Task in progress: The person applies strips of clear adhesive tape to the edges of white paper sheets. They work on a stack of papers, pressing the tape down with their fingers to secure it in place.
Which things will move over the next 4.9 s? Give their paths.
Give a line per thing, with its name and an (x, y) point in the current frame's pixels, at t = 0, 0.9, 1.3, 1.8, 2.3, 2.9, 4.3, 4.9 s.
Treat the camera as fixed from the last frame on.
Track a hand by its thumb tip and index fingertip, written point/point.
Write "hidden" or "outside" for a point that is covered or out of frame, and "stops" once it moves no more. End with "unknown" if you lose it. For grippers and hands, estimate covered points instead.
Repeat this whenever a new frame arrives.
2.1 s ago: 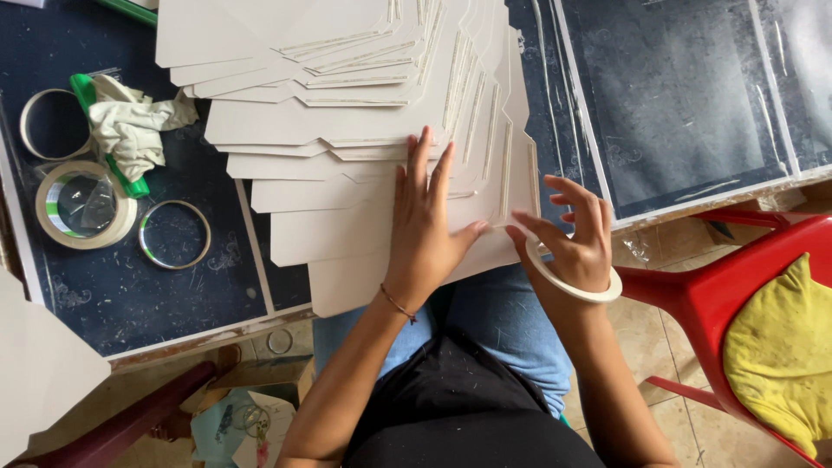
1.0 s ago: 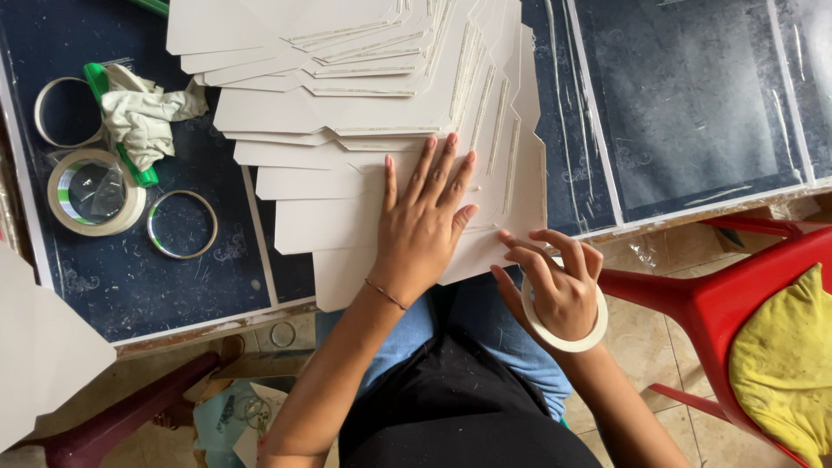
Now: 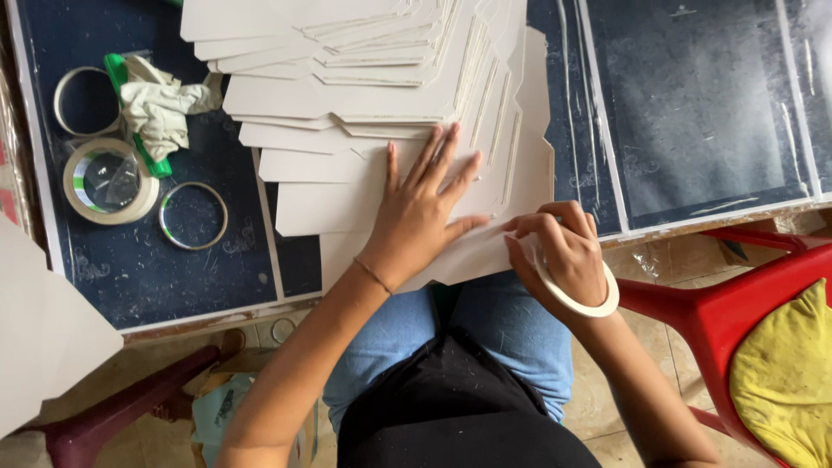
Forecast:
thin white tape roll: (576, 279) (610, 281) (593, 265) (594, 244) (598, 261) (596, 264) (486, 291) (569, 277)
white die-cut paper sheet: (361, 166) (376, 169) (377, 170) (387, 153) stops
white die-cut paper sheet: (370, 208) (373, 216) (368, 226) (361, 241) (347, 256) (351, 237) (352, 198) (397, 188)
white die-cut paper sheet: (468, 255) (468, 255) (468, 255) (468, 255) hidden hidden hidden (422, 230)
left hand: (491, 224)/(481, 157) (479, 222)/(476, 196) (483, 203)/(470, 213) (502, 234)/(499, 200) (494, 252)/(491, 207) (489, 255)/(480, 191) (417, 251)/(380, 184) (418, 251)/(386, 185)
right hand: (509, 238)/(518, 236) (543, 234)/(569, 227) (528, 222)/(559, 207) (520, 215)/(567, 188) (517, 236)/(562, 213) (513, 238)/(560, 214) (426, 243)/(435, 246) (512, 232)/(526, 238)

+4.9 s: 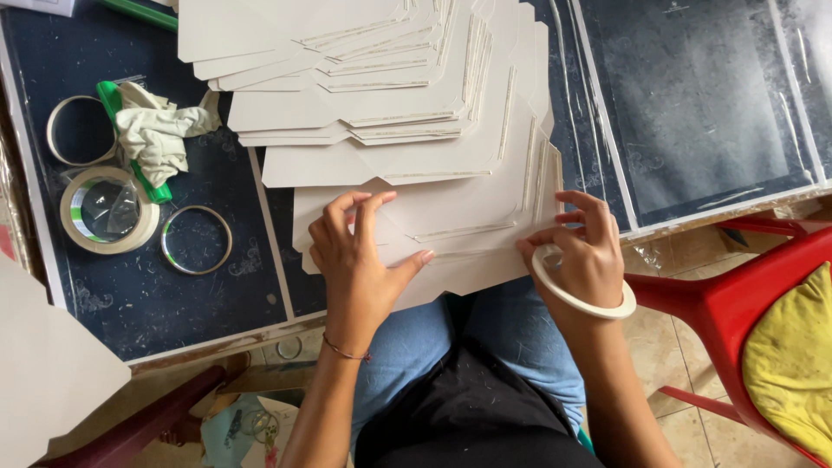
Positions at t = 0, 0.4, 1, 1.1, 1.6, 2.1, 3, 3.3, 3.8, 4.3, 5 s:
thin white tape roll: (584, 281) (605, 291) (598, 325) (569, 323) (544, 317) (539, 307) (626, 296) (622, 299) (595, 287) (593, 311) (544, 325)
white die-cut paper sheet: (416, 208) (425, 214) (406, 230) (422, 216) stops
white die-cut paper sheet: (435, 244) (405, 257) (397, 264) (436, 254) stops
white die-cut paper sheet: hidden (455, 285) (455, 285) (455, 285) (455, 285) (455, 285) (455, 285) (455, 285) (404, 255) (401, 255) (380, 214)
left hand: (428, 263)/(392, 199) (513, 252)/(496, 187) (499, 248)/(486, 188) (467, 261)/(450, 195) (459, 293)/(426, 229) (451, 287)/(426, 231) (459, 299)/(433, 234) (563, 299)/(557, 233) (502, 246)/(497, 185) (515, 254)/(495, 195) (461, 298)/(435, 227)
right hand: (523, 238)/(537, 243) (549, 245)/(551, 238) (533, 281)/(538, 275) (499, 290)/(506, 288) (473, 287)/(481, 289) (467, 295)/(479, 293) (556, 260)/(569, 260) (558, 256)/(572, 261) (531, 248)/(536, 246) (535, 264)/(540, 264) (473, 288)/(476, 290)

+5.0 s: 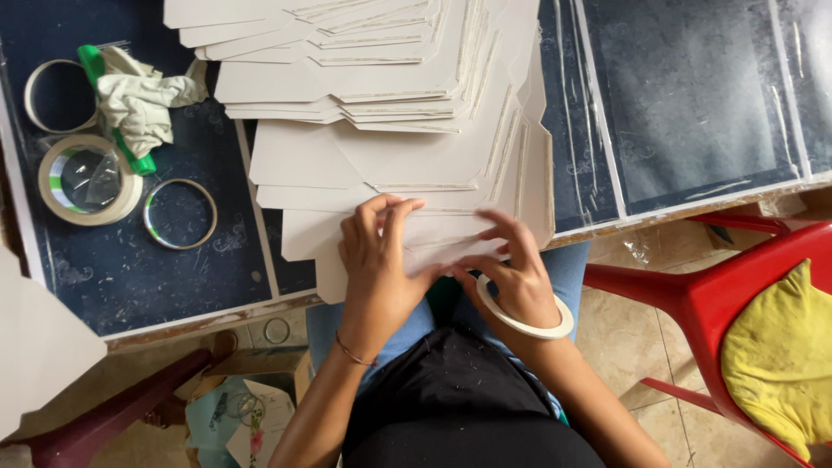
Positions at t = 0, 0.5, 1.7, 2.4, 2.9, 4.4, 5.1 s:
thin white tape roll: (525, 304) (581, 282) (568, 268) (515, 296) (610, 271) (597, 295) (502, 283)
white die-cut paper sheet: (429, 256) (429, 256) (380, 230) (420, 222) stops
white die-cut paper sheet: hidden hidden (395, 263) (395, 263) (395, 263) (390, 236) (414, 196)
left hand: (445, 277)/(421, 203) (465, 265)/(449, 196) (497, 227)/(470, 170) (445, 280)/(414, 207) (443, 275)/(413, 199) (509, 228)/(485, 181) (429, 261)/(398, 196)
right hand: (457, 266)/(460, 268) (522, 245)/(536, 248) (516, 226)/(521, 231) (451, 266)/(459, 267) (541, 236)/(556, 239) (543, 247)/(547, 247) (436, 250)/(442, 252)

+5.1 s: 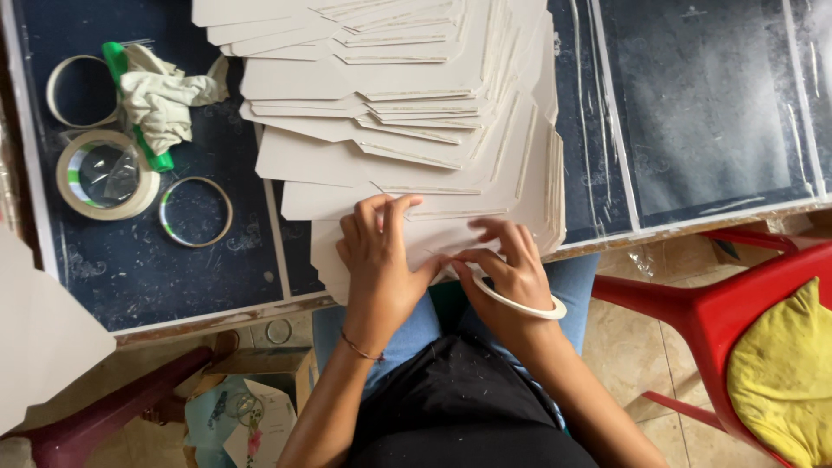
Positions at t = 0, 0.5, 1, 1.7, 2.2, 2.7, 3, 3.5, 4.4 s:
thin white tape roll: (519, 294) (610, 271) (613, 270) (574, 278) (527, 298) (615, 283) (602, 278) (579, 262) (540, 300)
white die-cut paper sheet: (377, 172) (377, 172) (386, 137) (364, 127) hidden hidden hidden hidden hidden
white die-cut paper sheet: (422, 205) (422, 205) (377, 171) (368, 158) (368, 158) (368, 158) (368, 158) hidden hidden
white die-cut paper sheet: (429, 237) (429, 237) (421, 198) (397, 194) stops
white die-cut paper sheet: hidden hidden hidden (446, 247) (446, 247) (446, 247) (389, 259) (385, 212) (435, 213)
left hand: (444, 268)/(417, 203) (460, 262)/(437, 198) (471, 190)/(473, 186) (497, 226)/(485, 173) (443, 258)/(427, 193) (443, 269)/(421, 206) (496, 256)/(483, 198) (505, 236)/(481, 146) (456, 256)/(439, 187)
right hand: (454, 258)/(459, 260) (546, 235)/(561, 239) (542, 222)/(557, 223) (523, 229)/(522, 232) (458, 262)/(463, 260) (550, 243)/(563, 241) (546, 241)/(562, 241) (517, 221)/(524, 215) (470, 276)/(476, 271)

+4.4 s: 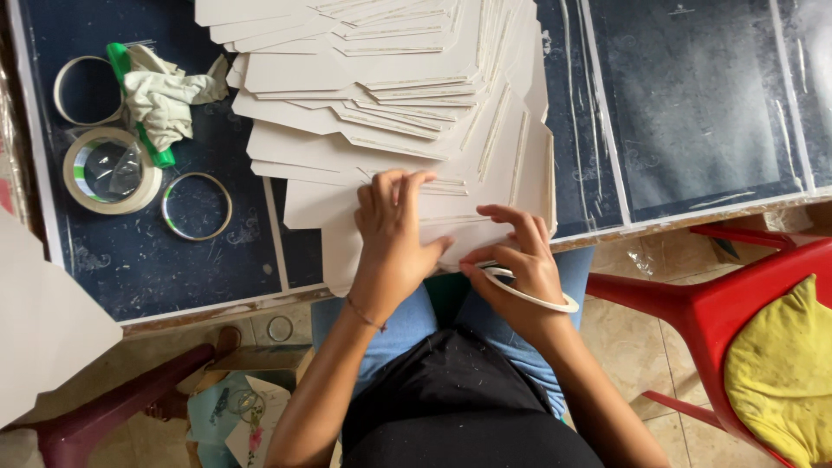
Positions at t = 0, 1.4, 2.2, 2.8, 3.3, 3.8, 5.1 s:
thin white tape roll: (530, 289) (584, 246) (572, 283) (502, 276) (583, 262) (579, 250) (500, 279)
white die-cut paper sheet: (429, 205) (373, 147) hidden hidden hidden hidden hidden
white die-cut paper sheet: (449, 239) (382, 191) (387, 195) (387, 191) (387, 191) (359, 151) hidden
white die-cut paper sheet: hidden hidden (392, 230) (392, 230) (392, 230) (390, 181) (391, 182)
left hand: (450, 248)/(432, 180) (437, 184)/(467, 155) (496, 215)/(478, 162) (424, 249)/(389, 171) (465, 243)/(444, 184) (440, 159)/(440, 160) (424, 247)/(399, 185)
right hand: (463, 266)/(468, 261) (523, 211)/(531, 203) (516, 238)/(521, 236) (445, 233)/(458, 241) (522, 224)/(539, 230) (514, 201)/(526, 200) (440, 238)/(446, 240)

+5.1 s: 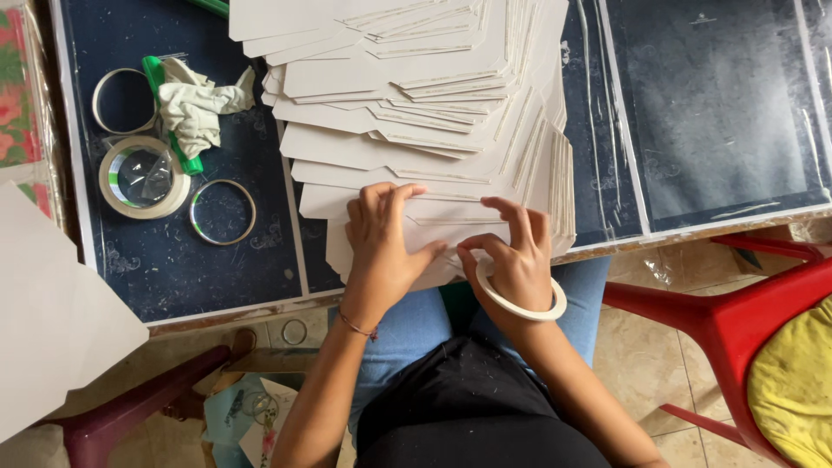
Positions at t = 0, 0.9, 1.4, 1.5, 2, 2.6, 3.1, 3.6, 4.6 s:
thin white tape roll: (520, 287) (614, 275) (588, 259) (582, 263) (538, 288) (604, 280) (619, 275) (586, 256) (520, 293)
white die-cut paper sheet: (435, 235) (430, 240) (409, 201) (404, 201) (429, 208) (429, 208) (429, 208) (429, 208) hidden
white die-cut paper sheet: hidden hidden (390, 244) (390, 244) (390, 244) (390, 244) (426, 245) (405, 208) (419, 212)
left hand: (444, 254)/(421, 193) (521, 245)/(539, 207) (502, 222)/(495, 167) (505, 223)/(493, 169) (455, 236)/(443, 176) (446, 261)/(423, 200) (538, 250)/(539, 210) (509, 221)/(495, 154) (448, 258)/(425, 183)
right hand: (461, 246)/(467, 247) (552, 224)/(568, 228) (530, 216)/(539, 217) (527, 218)/(535, 221) (477, 258)/(481, 253) (537, 240)/(549, 240) (560, 228)/(572, 231) (529, 221)/(535, 217) (463, 253)/(470, 255)

